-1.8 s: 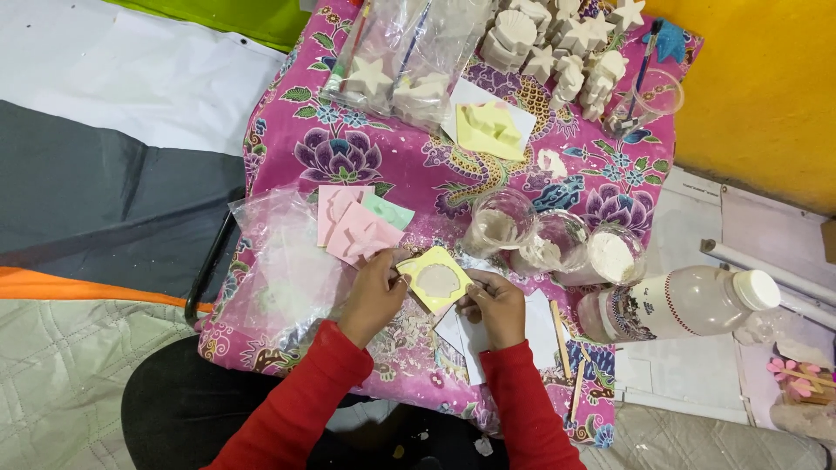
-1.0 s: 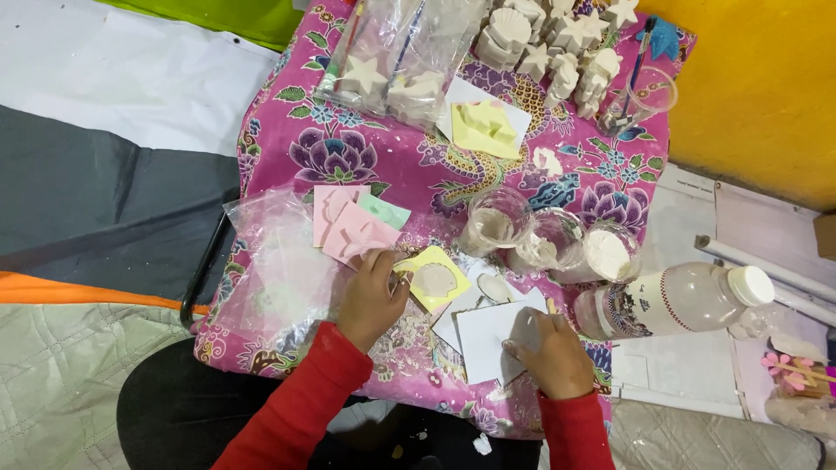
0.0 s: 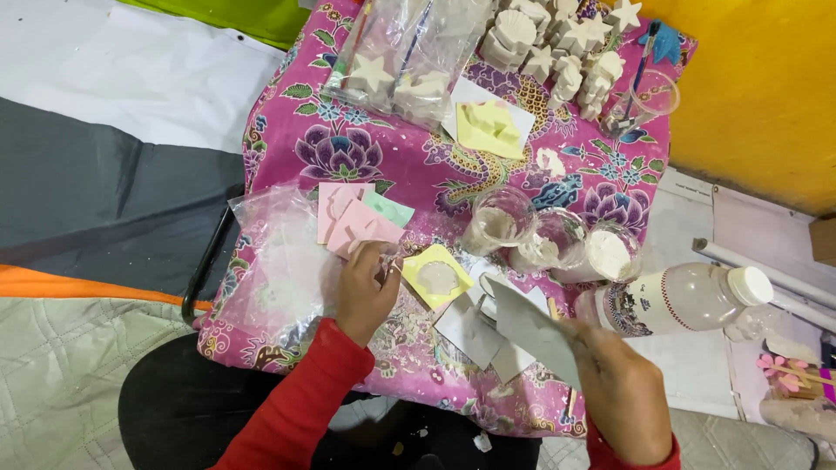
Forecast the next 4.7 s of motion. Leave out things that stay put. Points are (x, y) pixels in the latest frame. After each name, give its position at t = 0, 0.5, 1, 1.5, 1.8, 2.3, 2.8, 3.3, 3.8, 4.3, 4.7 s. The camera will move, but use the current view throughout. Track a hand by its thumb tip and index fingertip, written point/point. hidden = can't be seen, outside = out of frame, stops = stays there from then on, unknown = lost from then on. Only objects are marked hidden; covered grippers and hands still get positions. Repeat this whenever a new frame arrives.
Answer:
white paper card with a slit: (534, 332) (475, 420) (530, 323) (465, 357) (458, 378) (511, 320) (464, 423) (507, 313) (500, 354) (491, 335) (493, 300)
left hand: (397, 266)/(395, 249) (396, 264)/(397, 251) (396, 268)/(397, 254) (395, 268)/(397, 256) (396, 269)/(398, 255) (396, 271)/(397, 256) (398, 269)/(399, 256) (399, 270)/(399, 257) (399, 270)/(400, 255) (408, 274)/(406, 254) (408, 283)/(401, 258)
right hand: (572, 345)/(568, 329) (545, 407)/(521, 384) (557, 343)/(557, 322) (528, 371)/(522, 346) (526, 373)/(517, 360) (537, 351)/(537, 343) (526, 409)/(534, 405) (535, 331)/(543, 318) (531, 364)/(533, 350) (545, 335)/(549, 320) (544, 310)/(549, 296)

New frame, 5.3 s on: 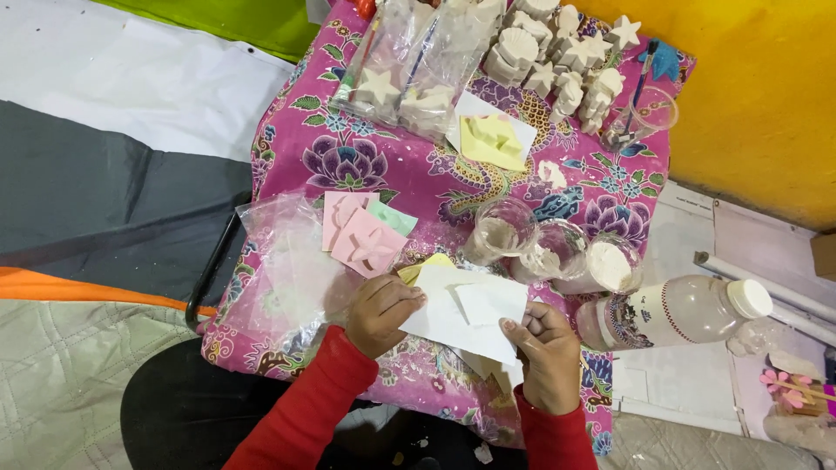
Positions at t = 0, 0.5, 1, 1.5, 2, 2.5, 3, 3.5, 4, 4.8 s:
white paper card with a slit: (465, 311) (475, 306) (486, 303) (517, 312) (454, 370) (491, 346) (486, 317) (461, 396) (520, 307) (454, 372)
left hand: (424, 300)/(421, 301) (421, 298)/(434, 294) (417, 293)/(435, 268) (404, 281)/(407, 257) (395, 276)/(404, 257) stops
right hand: (509, 327)/(515, 306) (510, 332)/(517, 312) (526, 329)/(534, 313) (553, 332)/(552, 320) (517, 365)/(513, 352) (514, 358)/(515, 350) (538, 334)/(543, 324) (514, 397)/(503, 388) (540, 328)/(551, 329) (500, 380)/(529, 387)

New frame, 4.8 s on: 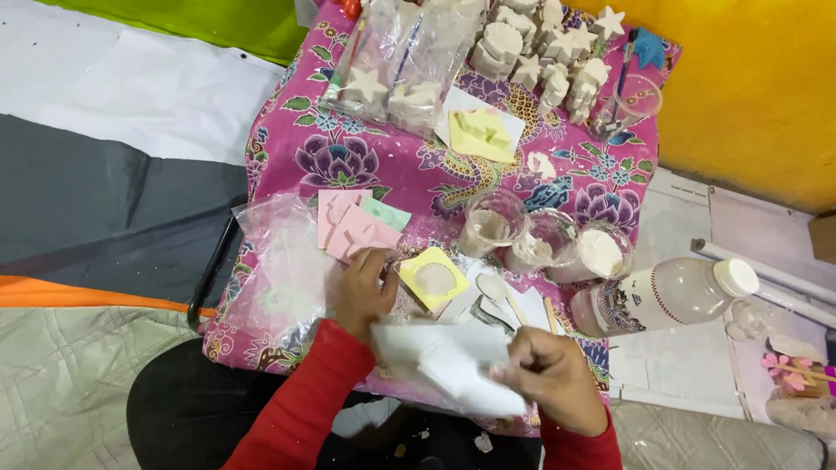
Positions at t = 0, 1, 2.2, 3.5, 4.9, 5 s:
white paper card with a slit: (449, 366) (470, 369) (478, 339) (486, 325) (455, 375) (453, 390)
right hand: (494, 372)/(523, 379) (528, 354)/(549, 357) (510, 351)/(507, 350) (513, 354)/(505, 345) (500, 388)/(515, 392) (509, 372)/(524, 378)

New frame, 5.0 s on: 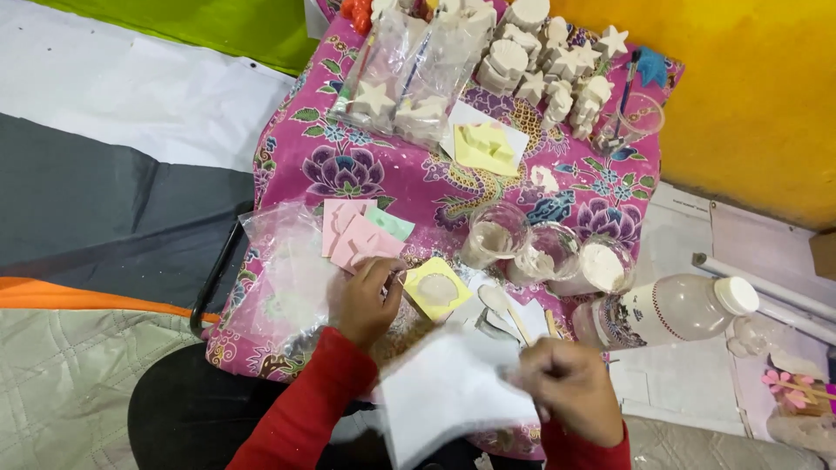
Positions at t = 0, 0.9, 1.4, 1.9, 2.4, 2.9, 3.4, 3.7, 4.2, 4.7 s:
white paper card with a slit: (456, 396) (503, 324) (455, 383) (504, 320) (434, 415) (510, 312) (463, 364) (460, 357) (469, 383) (459, 368)
right hand: (511, 378)/(526, 385) (524, 339)/(522, 333) (520, 370)/(523, 369) (526, 338)/(529, 334) (495, 402)/(488, 393) (534, 331)/(533, 316) (511, 369)/(496, 361) (503, 362)/(499, 365) (512, 366)/(499, 360) (476, 290)/(470, 276)

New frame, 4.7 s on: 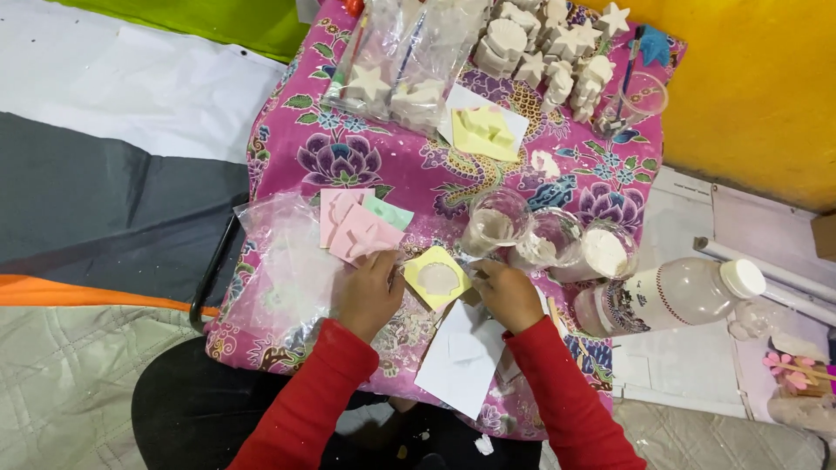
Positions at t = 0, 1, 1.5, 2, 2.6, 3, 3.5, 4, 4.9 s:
white paper card with a slit: (462, 358) (462, 358) (462, 358) (462, 358) (459, 359) (472, 355) (518, 308) (451, 418) (488, 349)
left hand: (396, 275)/(399, 259) (406, 281)/(403, 257) (411, 295)/(408, 263) (403, 279)/(403, 250) stops
right hand: (475, 283)/(470, 269) (465, 310)/(465, 287) (460, 283)/(459, 263) (466, 288)/(467, 270) (480, 332)/(474, 297) (501, 335)/(496, 322) (557, 319)/(546, 297) (509, 407)/(477, 385) (507, 308)/(506, 289)

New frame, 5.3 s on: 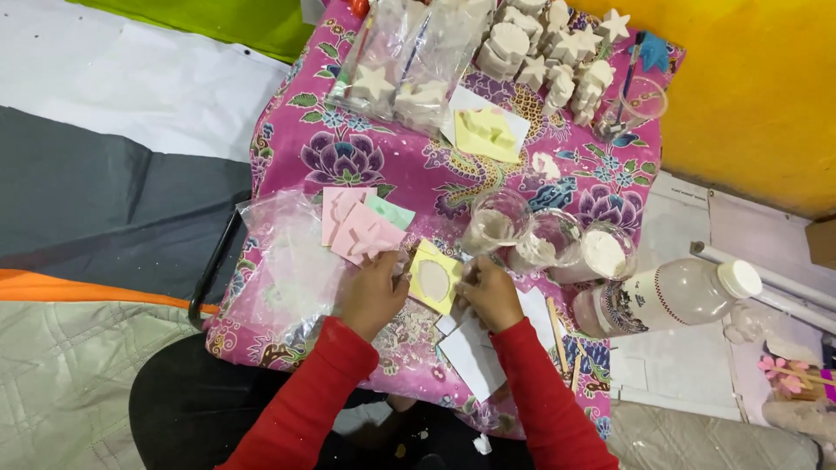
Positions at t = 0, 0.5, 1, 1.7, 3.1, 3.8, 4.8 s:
white paper card with a slit: (481, 352) (481, 352) (488, 345) (438, 369) (454, 318) (502, 301) (500, 309)
left hand: (406, 282)/(402, 267) (411, 289)/(408, 279) (410, 285)/(400, 279) (406, 219)/(404, 209) (406, 233)/(408, 223) (396, 234)/(395, 239) (394, 205)/(390, 211)
right hand: (458, 289)/(462, 279) (465, 278)/(463, 271) (512, 340)/(523, 299) (505, 405)/(476, 392) (509, 323)/(509, 318) (537, 313)/(541, 298) (537, 322)/(539, 307)

